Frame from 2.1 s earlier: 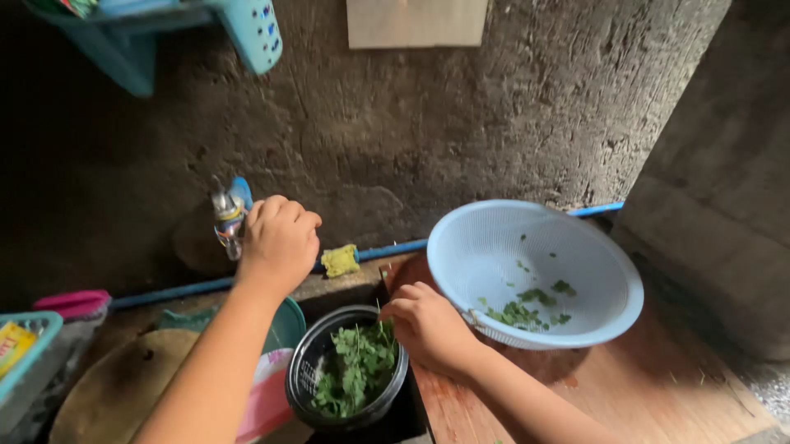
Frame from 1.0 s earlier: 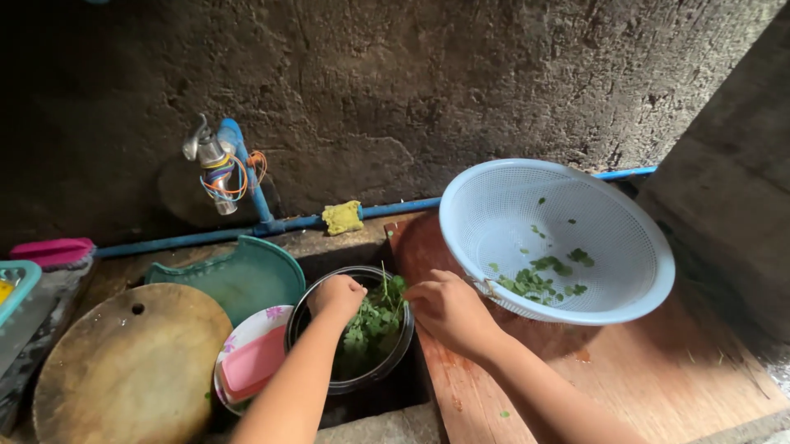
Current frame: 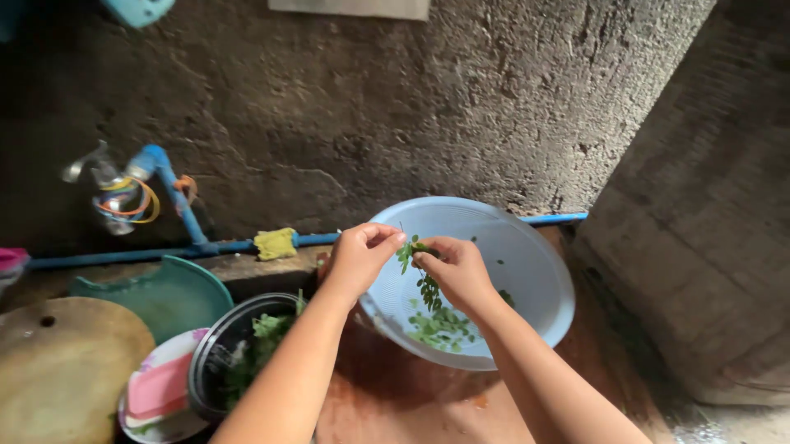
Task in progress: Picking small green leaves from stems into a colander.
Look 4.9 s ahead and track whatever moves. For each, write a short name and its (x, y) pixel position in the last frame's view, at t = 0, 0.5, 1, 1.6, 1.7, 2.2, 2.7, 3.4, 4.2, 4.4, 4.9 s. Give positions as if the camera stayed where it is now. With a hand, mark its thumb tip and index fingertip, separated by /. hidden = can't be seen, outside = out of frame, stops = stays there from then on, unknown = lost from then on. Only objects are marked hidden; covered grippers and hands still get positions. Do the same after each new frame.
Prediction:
large leafy green sprig: (422, 269) (445, 262) (441, 264) (446, 266) (365, 205) (418, 251) hidden hidden hidden hidden hidden
left hand: (402, 238)/(400, 237) (429, 235)/(419, 234) (425, 234)/(417, 234) (370, 198)/(367, 200) (358, 196)/(357, 198) (410, 235)/(408, 236) (451, 269)/(456, 254) (430, 313)/(425, 298) (445, 278)/(441, 278) (438, 273)/(433, 275) (436, 273)/(432, 275)
right hand: (418, 257)/(413, 254) (432, 249)/(431, 232) (427, 242)/(427, 239) (445, 260)/(442, 261) (452, 259)/(446, 260) (463, 246)/(463, 235) (516, 243)/(513, 238) (482, 269)/(483, 253) (461, 289)/(462, 283) (472, 295)/(473, 276) (448, 283)/(447, 277)

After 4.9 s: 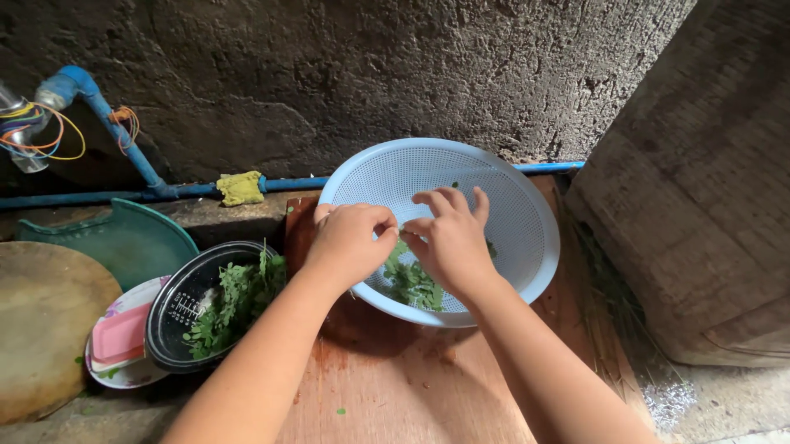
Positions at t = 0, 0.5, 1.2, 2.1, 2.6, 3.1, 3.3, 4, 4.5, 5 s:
small green leaf sprig: hidden hidden hidden hidden hidden (434, 243) (425, 235) (419, 226) (418, 224) hidden
left hand: (393, 231)/(391, 232) (387, 227)/(383, 230) (387, 230)/(384, 233) (388, 246)/(389, 246) (376, 248)/(380, 244) (417, 243)/(413, 237) (417, 237)/(416, 229) (414, 227)/(413, 222) (410, 225)/(411, 218) (407, 224)/(409, 197)
right hand: (409, 242)/(409, 234) (432, 231)/(424, 211) (430, 235)/(428, 232) (566, 234)/(572, 217) (449, 253)/(446, 233) (429, 252)/(431, 241) (436, 244)/(433, 240) (440, 232)/(437, 215) (433, 235)/(432, 236) (440, 235)/(441, 230)

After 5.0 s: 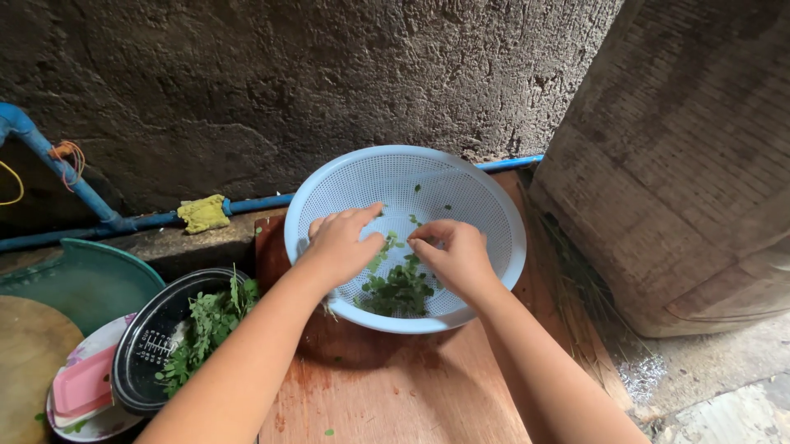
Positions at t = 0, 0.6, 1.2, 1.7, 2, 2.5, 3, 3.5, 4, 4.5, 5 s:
small green leaf sprig: hidden hidden hidden hidden hidden hidden hidden hidden hidden (417, 243) (425, 229)
left hand: (379, 236)/(379, 208) (384, 248)/(384, 250) (424, 247)/(420, 220) (421, 233)/(416, 236) (413, 228)/(409, 232) (411, 223)/(405, 227) (363, 249)/(359, 241) (376, 253)/(370, 248) (369, 261)/(361, 253) (411, 242)/(405, 237) (419, 232)/(418, 221)
right hand: (414, 244)/(414, 238) (455, 230)/(456, 220) (452, 242)/(459, 233) (459, 263)/(460, 239) (474, 260)/(458, 238) (442, 226)/(442, 208) (535, 221)/(530, 217) (506, 215)/(501, 200) (439, 253)/(436, 245) (427, 247)/(426, 239) (436, 234)/(438, 231)

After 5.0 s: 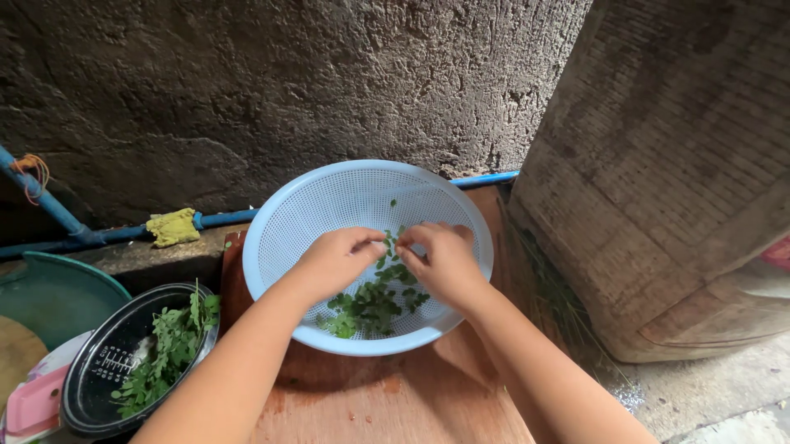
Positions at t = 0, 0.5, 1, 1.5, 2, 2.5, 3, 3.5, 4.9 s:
left hand: (381, 251)/(383, 238) (380, 255)/(378, 260) (373, 248)/(370, 253) (374, 249)/(371, 255) (373, 264)/(368, 270) (435, 247)/(434, 233) (433, 247)/(428, 248) (326, 277)/(341, 265) (130, 349)/(140, 334)
right hand: (399, 252)/(403, 249) (406, 256)/(408, 252) (400, 260)/(396, 253) (395, 258)/(396, 249) (458, 241)/(458, 227) (456, 252)/(457, 241) (442, 263)/(444, 246) (513, 288)/(518, 238) (209, 296)/(195, 286)

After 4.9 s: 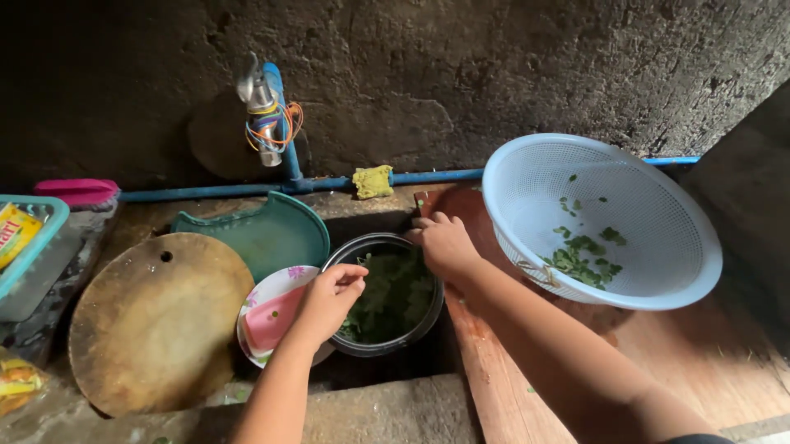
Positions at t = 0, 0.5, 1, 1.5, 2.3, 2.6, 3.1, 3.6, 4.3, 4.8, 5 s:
light blue plastic colander: (600, 222) (600, 222) (600, 222) (575, 223) (542, 253) stops
leafy green sprig: hidden hidden (412, 241) (444, 235) (513, 242) (522, 246) (532, 240) (476, 178) hidden hidden hidden
left hand: (363, 283)/(364, 272) (381, 281)/(381, 265) (410, 252)/(403, 226) (444, 230)/(435, 233) (503, 236)/(508, 238) (520, 220)/(509, 212) (520, 192)/(508, 200) (469, 167)/(458, 172) (544, 210)/(530, 209) (566, 216)/(563, 204) (507, 221)/(509, 212)
right hand: (426, 246)/(407, 237) (424, 258)/(413, 256) (435, 250)/(431, 238) (508, 268)/(515, 242) (525, 225)/(517, 223) (527, 231)/(525, 224) (527, 222)/(521, 220) (537, 251)/(527, 239) (571, 256)/(558, 232) (643, 218)/(637, 205) (679, 242)/(683, 238)

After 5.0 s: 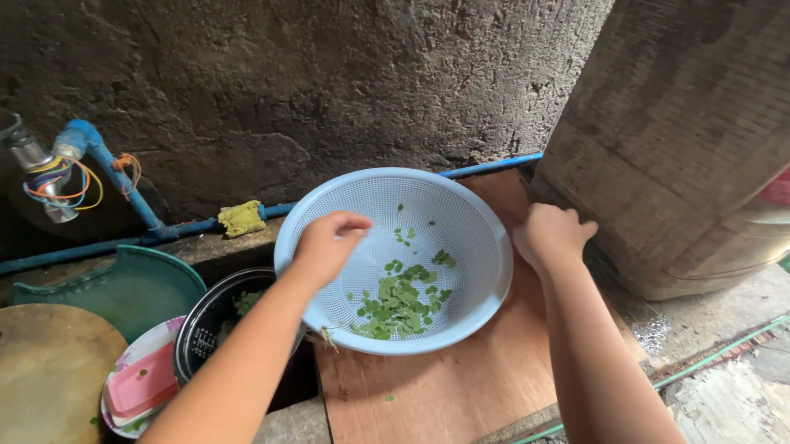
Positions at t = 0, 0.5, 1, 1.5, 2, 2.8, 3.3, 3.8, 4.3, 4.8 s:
slender leafy green sprig: hidden hidden hidden (260, 263) (348, 244) (345, 257) (347, 249) hidden hidden hidden
left hand: (364, 234)/(368, 225) (256, 306)/(259, 299) (292, 285)/(288, 291) (254, 236)/(256, 238) (336, 233)/(330, 229) (328, 219)/(325, 221) (333, 232)/(328, 232) (392, 248)/(389, 240) (360, 298)/(361, 291) (407, 262)/(414, 243)
right hand: (527, 227)/(533, 222) (357, 263)/(348, 248) (328, 294)/(320, 284) (308, 276)/(301, 268) (347, 257)/(350, 252) (357, 245)/(357, 242) (378, 240)/(375, 232) (409, 248)/(411, 242) (474, 237)/(466, 227) (434, 244)/(430, 236)

